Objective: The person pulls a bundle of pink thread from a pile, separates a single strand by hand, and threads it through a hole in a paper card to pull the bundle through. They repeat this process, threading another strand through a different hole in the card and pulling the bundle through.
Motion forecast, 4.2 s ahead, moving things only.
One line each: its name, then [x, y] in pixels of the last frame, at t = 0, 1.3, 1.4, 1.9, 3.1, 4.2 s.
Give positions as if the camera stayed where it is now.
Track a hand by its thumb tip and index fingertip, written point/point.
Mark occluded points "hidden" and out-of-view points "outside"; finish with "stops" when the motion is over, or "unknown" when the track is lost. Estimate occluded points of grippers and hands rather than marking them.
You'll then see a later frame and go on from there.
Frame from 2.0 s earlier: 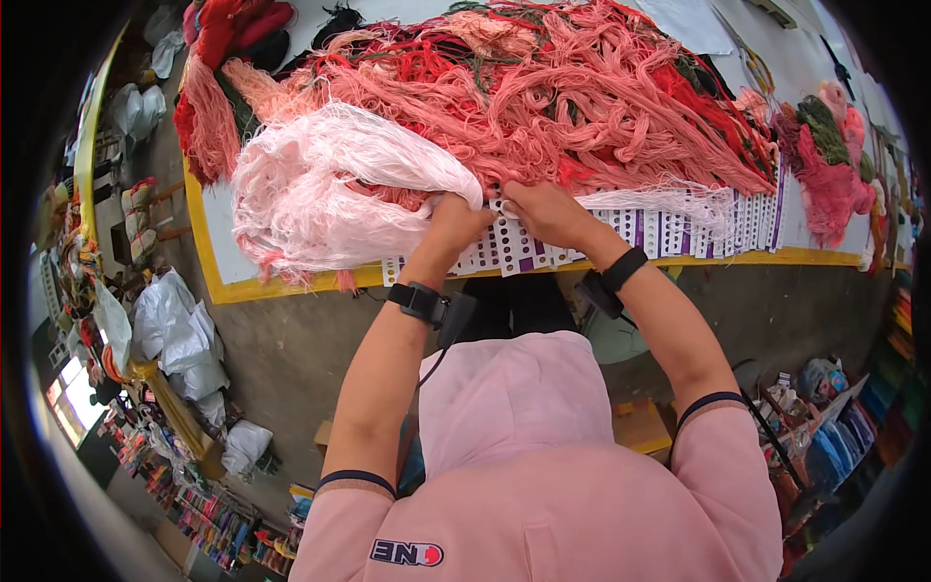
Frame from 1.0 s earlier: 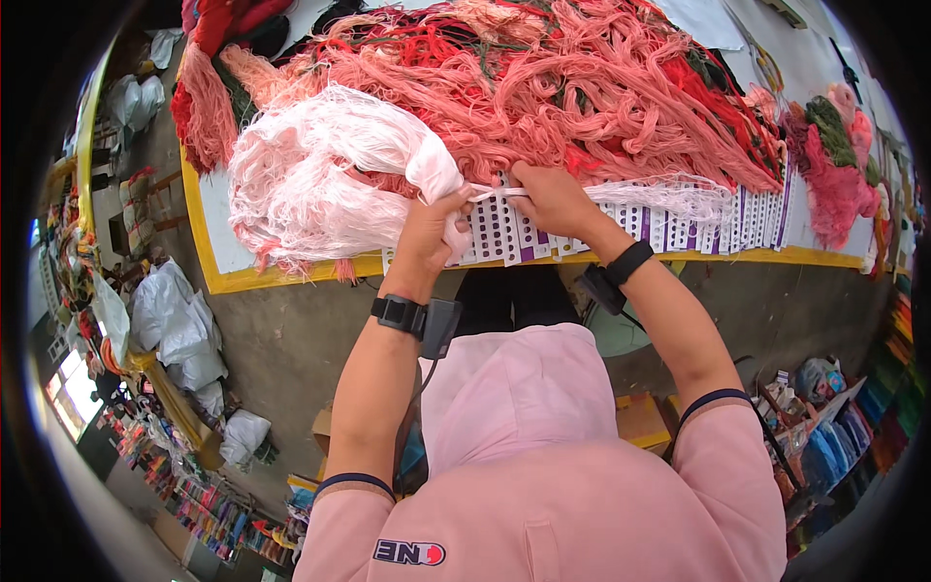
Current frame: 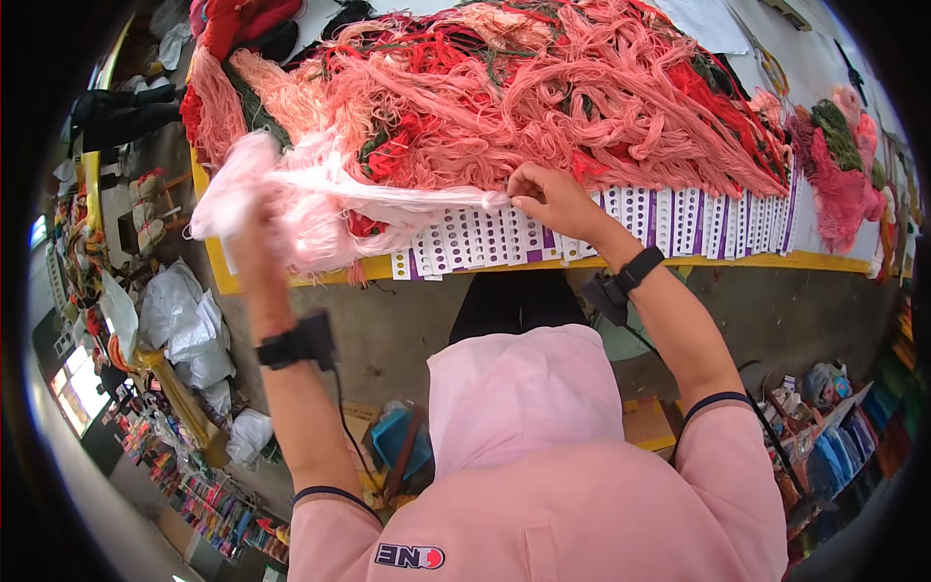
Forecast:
large pale pink thread bundle: [284, 199] [281, 205] [283, 205] [327, 197] [288, 218] [285, 222]
left hand: [272, 201]/[274, 199] [141, 184]/[147, 167] [133, 183]/[140, 155] [454, 181]/[496, 164] [455, 239]/[469, 179] unknown
right hand: [517, 203]/[515, 195] [513, 198]/[508, 172] [512, 192]/[507, 168] [483, 234]/[482, 233] [495, 231]/[492, 238] [492, 226]/[489, 233]

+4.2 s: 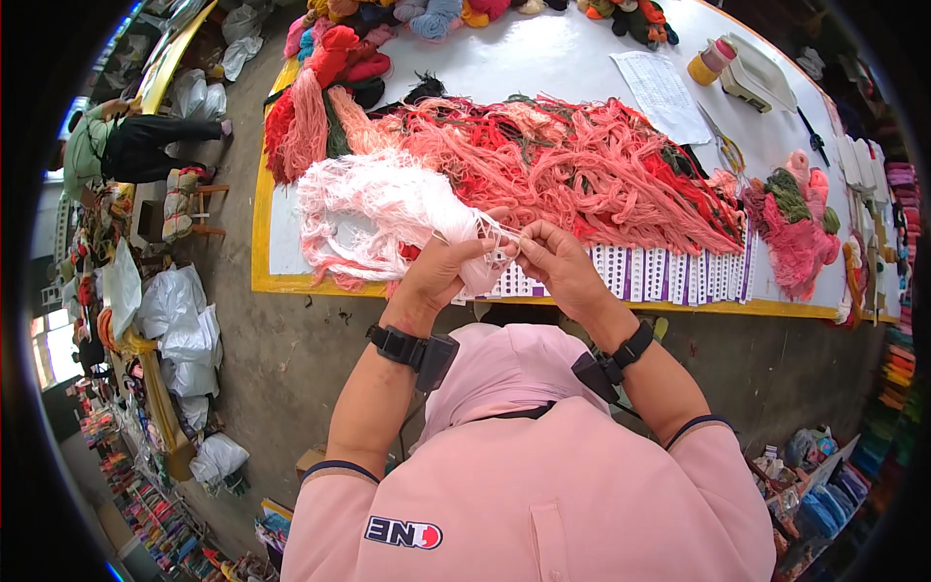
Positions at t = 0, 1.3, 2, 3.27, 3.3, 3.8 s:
right hand: [524, 239]/[522, 244] [497, 250]/[495, 253] [503, 251]/[498, 252] [494, 268]/[491, 266] [494, 270]/[492, 267] [506, 259]/[500, 254]

